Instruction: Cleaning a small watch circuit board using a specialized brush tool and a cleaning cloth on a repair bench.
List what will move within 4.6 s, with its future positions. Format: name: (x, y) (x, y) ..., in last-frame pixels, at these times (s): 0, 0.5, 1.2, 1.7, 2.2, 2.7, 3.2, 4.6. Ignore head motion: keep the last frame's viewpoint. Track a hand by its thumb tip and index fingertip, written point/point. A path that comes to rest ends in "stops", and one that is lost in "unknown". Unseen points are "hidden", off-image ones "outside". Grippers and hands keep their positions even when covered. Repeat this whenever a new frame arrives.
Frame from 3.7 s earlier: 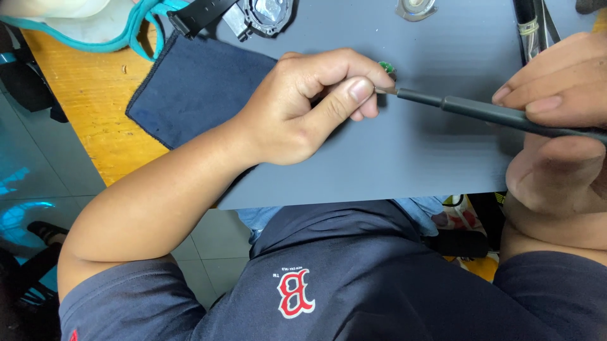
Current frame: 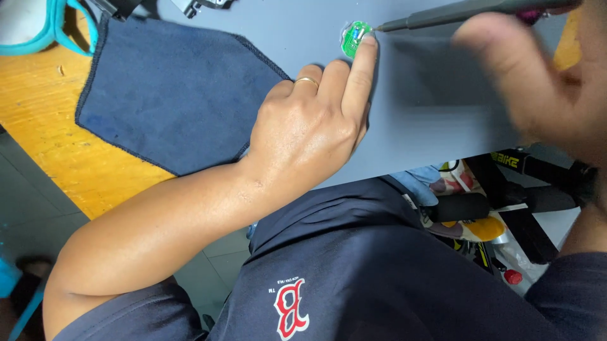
black pen-shaped brush tool: hidden hidden (477, 13) (461, 25) (466, 22) (457, 37) (466, 21) (470, 28)
left hand: (339, 90)/(365, 37) (342, 95)/(363, 43) (338, 85)/(365, 34) (351, 89)/(364, 34) (353, 89)/(364, 34) (352, 89)/(365, 33) (350, 88)/(363, 33) (354, 92)/(367, 32)

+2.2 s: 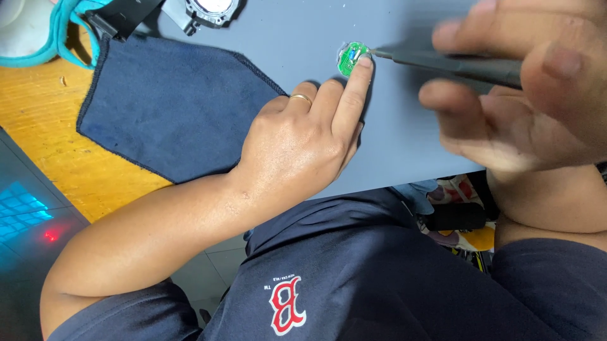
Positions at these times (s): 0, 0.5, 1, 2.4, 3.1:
black pen-shaped brush tool: (460, 65) (454, 69) (461, 60) (466, 67) (483, 55)
right hand: (451, 83)/(544, 65) (447, 80)/(473, 32) (460, 69)/(540, 14) (420, 85)/(474, 44) (444, 65)/(496, 38)

